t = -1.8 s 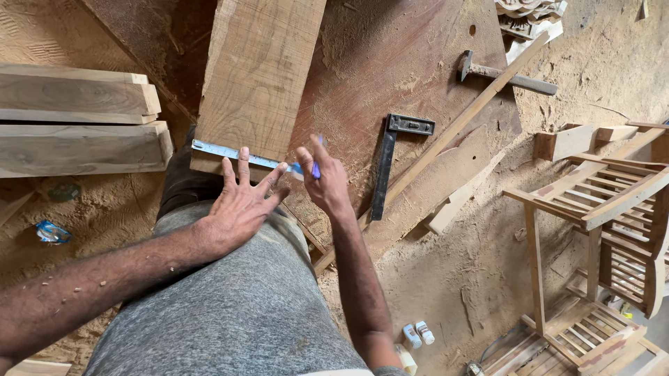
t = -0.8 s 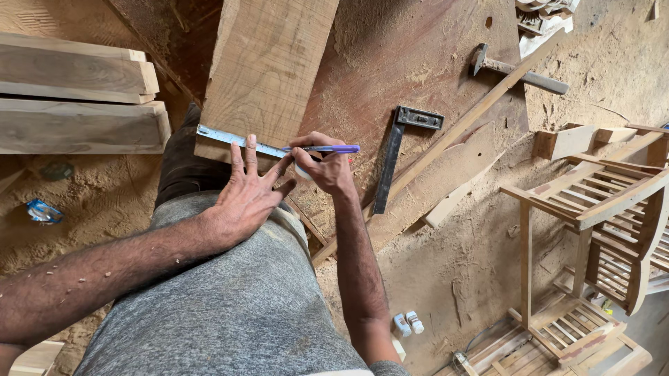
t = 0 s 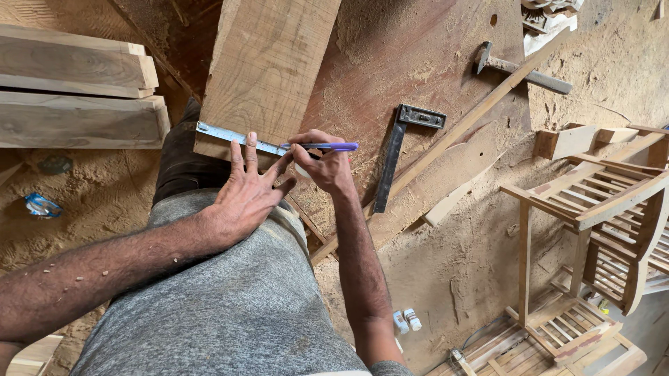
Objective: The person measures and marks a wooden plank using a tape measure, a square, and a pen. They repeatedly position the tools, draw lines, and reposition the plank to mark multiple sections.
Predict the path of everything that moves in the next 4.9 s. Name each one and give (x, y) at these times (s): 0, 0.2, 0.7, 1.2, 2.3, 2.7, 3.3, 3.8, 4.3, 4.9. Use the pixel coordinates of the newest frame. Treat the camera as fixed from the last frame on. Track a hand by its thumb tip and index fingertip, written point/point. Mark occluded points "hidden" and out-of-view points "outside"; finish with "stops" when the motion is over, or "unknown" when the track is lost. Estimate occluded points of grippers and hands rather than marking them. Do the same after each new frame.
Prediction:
blue tape measure: (300, 165) (300, 164) (305, 163) (346, 171) outside outside outside outside outside outside
purple pen: (322, 146) (323, 146) (334, 160) (356, 176) outside outside outside outside stops
left hand: (268, 200)/(293, 179) (269, 200)/(294, 178) (265, 200)/(292, 178) (257, 183)/(286, 162) outside (342, 11)/outside outside outside outside (336, 1)/outside
right hand: (293, 146)/(292, 141) (294, 146)/(292, 140) (305, 137)/(303, 134) (337, 164)/(343, 163) outside outside outside outside outside outside

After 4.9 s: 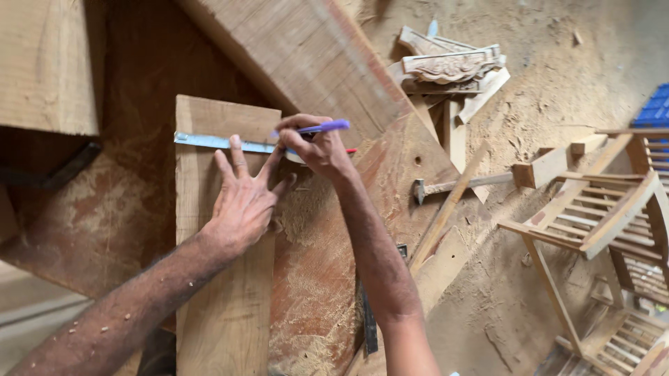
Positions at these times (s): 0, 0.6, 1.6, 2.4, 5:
blue tape measure: (295, 156) (304, 241) (320, 345) stops
purple pen: (311, 128) (308, 248) (434, 334) (264, 352) outside
long thin wooden strip: (423, 251) (423, 251) (495, 253) (253, 240) (226, 268)
left hand: (275, 230)/(291, 176) (252, 321)/(257, 285) (219, 336)/(190, 306) (191, 171)/(211, 146) unknown
right hand: (287, 132)/(283, 125) (293, 232)/(303, 215) (443, 316)/(457, 321) (257, 332)/(277, 327) outside

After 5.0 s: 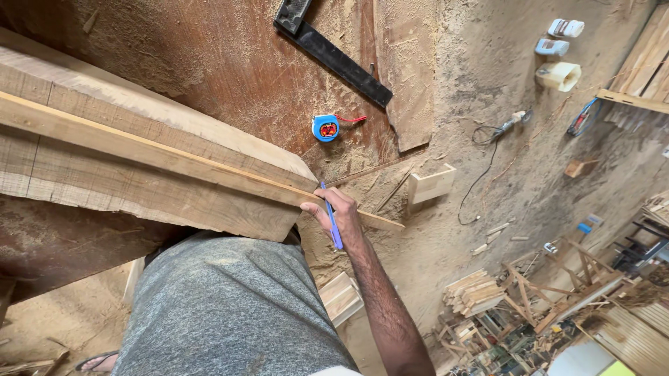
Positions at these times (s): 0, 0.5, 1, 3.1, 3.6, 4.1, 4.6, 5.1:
purple pen: (330, 215) (332, 211) (338, 211) (335, 209) (338, 210) (342, 207) (343, 197) (340, 209)
long thin wooden strip: (146, 151) (148, 151) (80, 112) (132, 139) (123, 135) (88, 110) (95, 94) (145, 140)
right hand: (303, 208)/(316, 193) (302, 204)/(315, 194) (311, 196)/(319, 190) (305, 201)/(317, 191) (306, 200)/(316, 193) (310, 192)/(316, 188) (313, 185)/(319, 181) (309, 198)/(317, 192)

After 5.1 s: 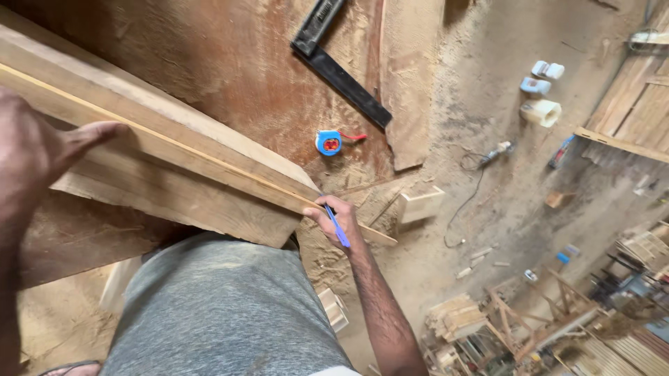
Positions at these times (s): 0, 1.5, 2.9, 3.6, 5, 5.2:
purple pen: (336, 223) (68, 45) (228, 146) (255, 170) (282, 178) (314, 201)
long thin wooden strip: (157, 146) (110, 99) (96, 91) (113, 109) (142, 131) (149, 136)
left hand: (109, 131)/(7, 128) (158, 119)/outside (154, 122)/outside (130, 126)/outside (113, 112)/(113, 107) (113, 114)/(116, 107)
right hand: (307, 211)/(315, 206) (33, 35)/(32, 38) (215, 146)/(202, 141) (249, 173)/(235, 163) (279, 184)/(279, 182) (304, 202)/(299, 196)

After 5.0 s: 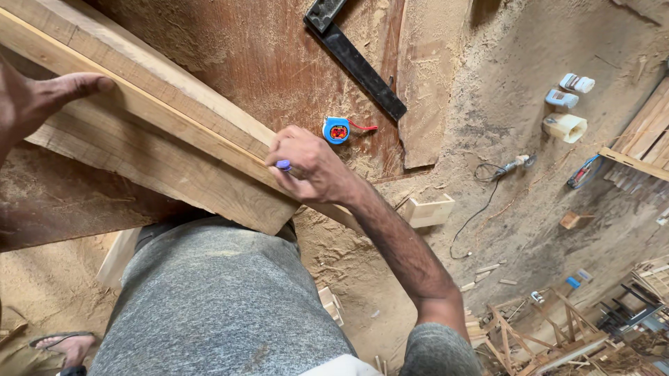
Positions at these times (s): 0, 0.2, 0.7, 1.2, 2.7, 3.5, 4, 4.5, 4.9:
wide wooden plank with rough edge: (141, 131) (141, 131) (141, 131) (141, 131) (141, 131) (141, 131) (127, 119) (169, 124) (158, 132)
purple pen: (282, 166) (314, 194) (295, 160) outside (347, 186) (407, 165) (389, 169) (349, 161) (369, 146)
long thin wooden strip: (141, 104) (149, 111) (148, 79) (147, 69) (178, 45) outside outside outside outside
left hand: (109, 80)/(114, 76) (109, 82)/(117, 77) (132, 93)/outside (160, 89)/outside (109, 45)/outside (15, 78)/outside outside outside outside
right hand: (278, 172)/(279, 171) (304, 194)/(299, 188) (287, 168)/(285, 163) outside (328, 195)/(335, 181) (392, 150)/(401, 150) (381, 157)/(375, 150) (336, 141)/(337, 157) (364, 118)/(347, 113)

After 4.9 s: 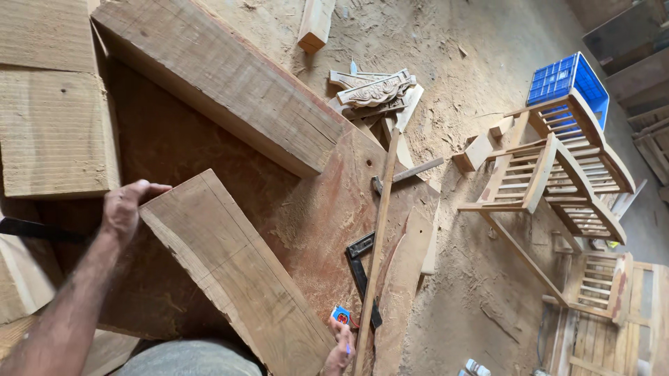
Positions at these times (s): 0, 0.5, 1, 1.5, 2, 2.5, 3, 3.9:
wide wooden plank with rough edge: (238, 277) (244, 275) (277, 218) (248, 53) (257, 58) stops
purple pen: (348, 349) (353, 344) (385, 294) (393, 119) (409, 185) (139, 211) (168, 218) (112, 182)
black try square: (44, 232) (44, 232) (44, 232) (44, 232) (44, 232) (86, 220) (153, 224) (45, 117)
thick plank with dark stains: (21, 277) (21, 277) (21, 277) (21, 277) (21, 277) outside outside outside
left hand: (144, 184)/(165, 190) (146, 196)/(172, 191) (147, 115)/(181, 118) outside outside outside outside outside
right hand: (351, 325)/(337, 318) (342, 317)/(332, 308) (371, 274)/(361, 271) (384, 149)/(376, 149) (396, 162)/(397, 158) (113, 221)/(113, 202) (132, 222)/(139, 222) (62, 183)/(77, 188)

